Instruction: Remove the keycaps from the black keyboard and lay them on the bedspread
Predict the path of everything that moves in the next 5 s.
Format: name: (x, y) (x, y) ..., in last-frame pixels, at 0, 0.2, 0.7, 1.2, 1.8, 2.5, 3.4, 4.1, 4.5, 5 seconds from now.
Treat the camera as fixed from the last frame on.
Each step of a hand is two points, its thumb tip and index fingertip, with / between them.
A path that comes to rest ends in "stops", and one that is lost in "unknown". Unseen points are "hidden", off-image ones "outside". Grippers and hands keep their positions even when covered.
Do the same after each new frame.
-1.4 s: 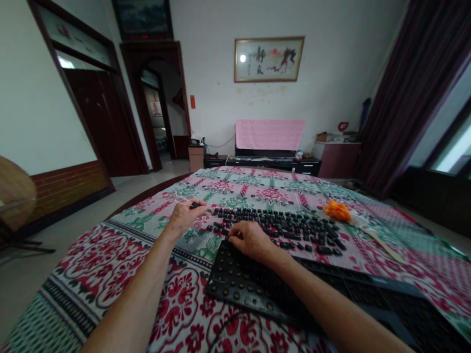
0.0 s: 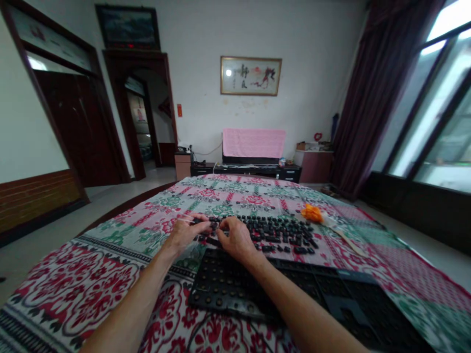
white tissue: (329, 222) (329, 222) (329, 222) (329, 222) (329, 222) (329, 222) (329, 211) (258, 215) (244, 219) (244, 244)
small screwdriver: (195, 222) (205, 229) (243, 224) (270, 224) hidden hidden (329, 238) stops
left hand: (210, 223)/(208, 221) (224, 234)/(222, 230) (265, 230)/(257, 225) (284, 229)/(277, 229) (323, 235)/(316, 233) (244, 212)/(238, 213) unknown
right hand: (219, 230)/(220, 227) (227, 235)/(225, 233) (259, 238)/(252, 237) (278, 240)/(272, 234) (334, 243)/(331, 241) (336, 241)/(337, 239) (339, 214)/(335, 213) (264, 222)/(258, 212) (250, 226)/(242, 224) (245, 246)/(243, 245)

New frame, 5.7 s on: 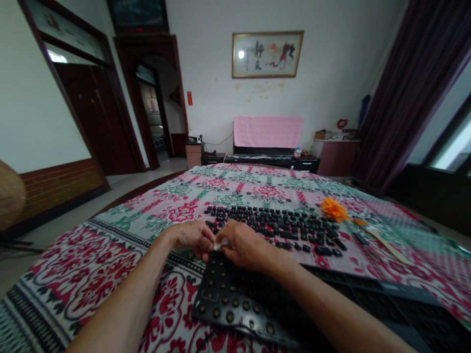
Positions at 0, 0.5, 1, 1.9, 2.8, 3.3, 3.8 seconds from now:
right hand: (227, 247)/(220, 245) (220, 254)/(213, 243) (223, 249)/(218, 250) (223, 250)/(219, 249) (222, 251)/(219, 251) stops

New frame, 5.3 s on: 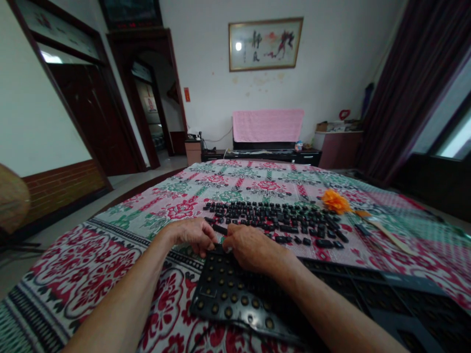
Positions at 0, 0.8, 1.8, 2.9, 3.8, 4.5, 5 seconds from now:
white tissue: hidden (248, 247) (240, 248) (260, 238) (232, 246) (235, 246) (238, 246)
left hand: (211, 249)/(217, 248) (212, 248)/(216, 247) (211, 247)/(216, 248) (219, 248)/(223, 245) (219, 257)/(225, 245) stops
right hand: (237, 248)/(227, 252) (251, 250)/(242, 254) (247, 250)/(239, 252) (262, 230)/(255, 232) (238, 246)/(236, 250) (245, 250)/(246, 254) (248, 247)/(244, 249)

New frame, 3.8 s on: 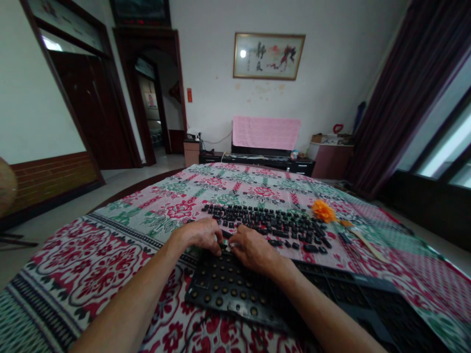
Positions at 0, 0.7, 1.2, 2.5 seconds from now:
white tissue: (229, 246) (232, 246) (234, 246) (266, 256)
right hand: (234, 246)/(232, 250) (240, 250)/(241, 254) (243, 248)/(239, 249) (274, 256)/(272, 263)

